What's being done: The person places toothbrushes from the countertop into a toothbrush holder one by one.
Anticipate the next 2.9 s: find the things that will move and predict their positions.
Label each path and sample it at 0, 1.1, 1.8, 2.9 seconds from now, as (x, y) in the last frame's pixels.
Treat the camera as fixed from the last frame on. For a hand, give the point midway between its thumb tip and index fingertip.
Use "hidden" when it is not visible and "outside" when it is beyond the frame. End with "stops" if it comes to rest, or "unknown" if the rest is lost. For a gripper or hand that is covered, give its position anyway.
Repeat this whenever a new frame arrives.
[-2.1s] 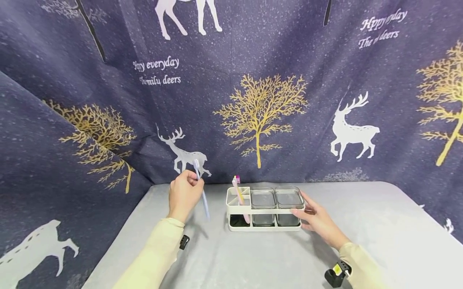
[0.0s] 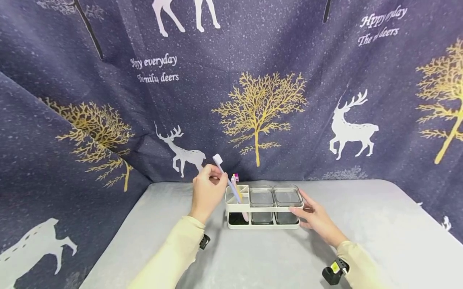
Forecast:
light blue toothbrush: (229, 181) (238, 196) (239, 199) (239, 200)
left hand: (222, 175) (234, 191) (235, 196) (236, 198)

